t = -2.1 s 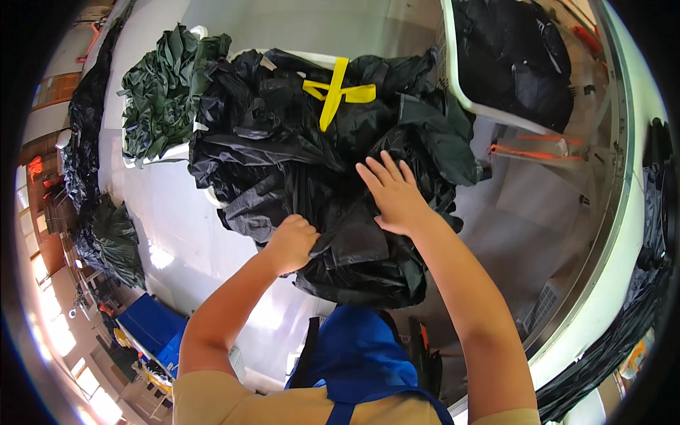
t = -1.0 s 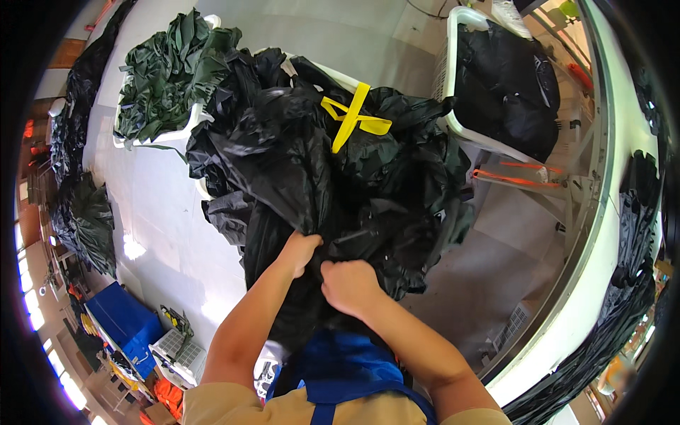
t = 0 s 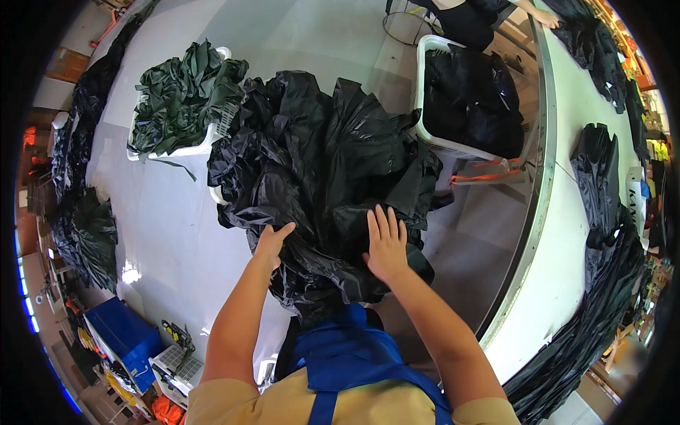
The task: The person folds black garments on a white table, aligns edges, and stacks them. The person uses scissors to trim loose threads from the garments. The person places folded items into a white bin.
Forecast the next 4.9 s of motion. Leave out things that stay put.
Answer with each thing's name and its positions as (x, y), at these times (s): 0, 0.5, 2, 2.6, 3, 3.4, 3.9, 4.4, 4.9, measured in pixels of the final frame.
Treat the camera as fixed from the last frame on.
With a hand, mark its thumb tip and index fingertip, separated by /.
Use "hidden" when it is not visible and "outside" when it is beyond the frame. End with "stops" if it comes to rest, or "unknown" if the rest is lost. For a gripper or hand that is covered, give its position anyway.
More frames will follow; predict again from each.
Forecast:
black rain jacket with mesh lining: (324, 186) (381, 185) (569, 359) (569, 359) (561, 370) (562, 386) (559, 391) (557, 383) (547, 374)
left hand: (293, 223)/(284, 223) (315, 225)/(303, 204) (507, 395)/(507, 391) (509, 370)/(520, 347) (512, 374)/(523, 356) (494, 417)/(502, 412) outside/(511, 421) (512, 407)/(515, 402) (492, 359)/(509, 362)
right hand: (367, 250)/(371, 213) (511, 189)/(504, 149) (512, 403)/(538, 400) (487, 403)/(495, 421) (499, 423)/(501, 421) outside outside outside/(479, 424) outside/(457, 423)

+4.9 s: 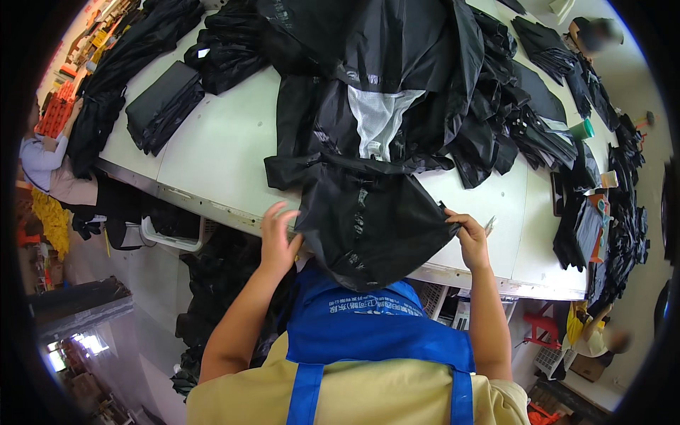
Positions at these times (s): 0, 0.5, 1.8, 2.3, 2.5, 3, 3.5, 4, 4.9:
black rain jacket with mesh lining: (377, 80) (377, 90) (381, 114) (381, 137) (380, 138) (373, 129) (375, 119) (380, 106) (379, 100)
left hand: (298, 232)/(292, 215) (331, 248)/(323, 217) (356, 253)/(352, 240) (371, 274)/(373, 276) (367, 280)/(371, 279) (291, 242)/(287, 232) (299, 242)/(292, 237) (406, 223)/(405, 209) (353, 204)/(354, 189)
right hand: (459, 232)/(451, 223) (416, 241)/(427, 215) (383, 279)/(386, 245) (427, 263)/(427, 265) (430, 268)/(431, 270) (371, 286)/(373, 250) (376, 270)/(368, 245) (368, 279)/(367, 257) (389, 266)/(378, 248)

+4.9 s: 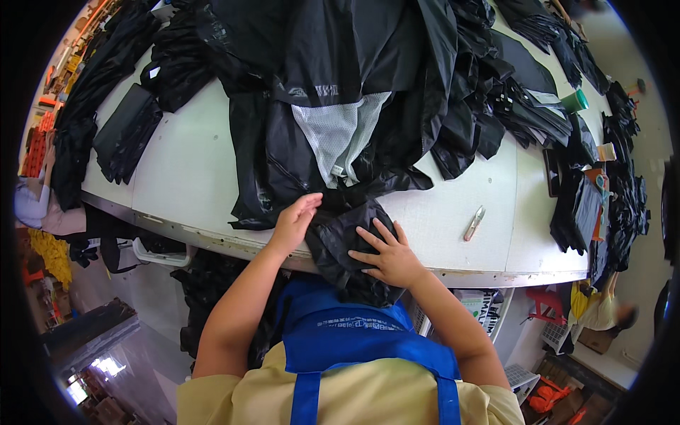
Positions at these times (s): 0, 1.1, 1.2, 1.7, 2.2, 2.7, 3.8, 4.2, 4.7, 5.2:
black rain jacket with mesh lining: (340, 90) (320, 64) (317, 61) (319, 52) (320, 70) (315, 73) (309, 58) (300, 60) (313, 96) (320, 108)
left hand: (319, 212)/(319, 194) (353, 269)/(350, 257) (350, 264)/(348, 257) (348, 255)/(344, 249) (339, 248)/(337, 229) (342, 229)/(338, 225) (312, 207)/(312, 199) (308, 214)/(310, 206) (301, 231)/(291, 219) (359, 230)/(364, 219)
right hand: (367, 273)/(352, 255) (359, 248)/(367, 239) (357, 271)/(354, 253) (357, 247)/(352, 238) (365, 214)/(362, 196) (343, 239)/(338, 226) (364, 207)/(360, 190) (365, 210)/(370, 200) (360, 223)/(359, 221) (385, 220)/(378, 198)

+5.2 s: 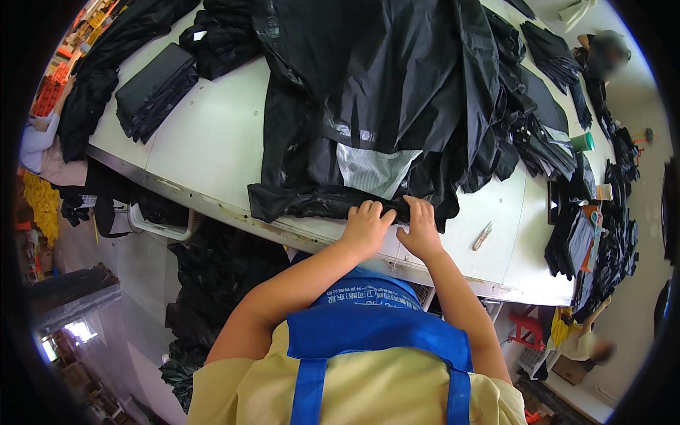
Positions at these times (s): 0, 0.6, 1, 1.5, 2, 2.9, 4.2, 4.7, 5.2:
black rain jacket with mesh lining: (367, 106) (372, 113) (367, 109) (381, 109) (382, 109) (392, 134) (349, 121) (388, 130) (364, 129)
left hand: (384, 226)/(390, 216) (395, 233)/(387, 226) (389, 230)/(386, 229) (305, 211)/(299, 212) (294, 187)/(290, 179) (219, 182)/(220, 173) (224, 166)/(214, 143) (220, 223)/(214, 192) (225, 122)/(194, 108)
right hand: (408, 220)/(406, 198) (404, 234)/(400, 213) (397, 235)/(401, 229) (439, 221)/(445, 207) (468, 176)/(470, 177) (533, 182)/(527, 180) (496, 147)/(496, 134) (572, 150)/(575, 146) (546, 139)/(548, 142)

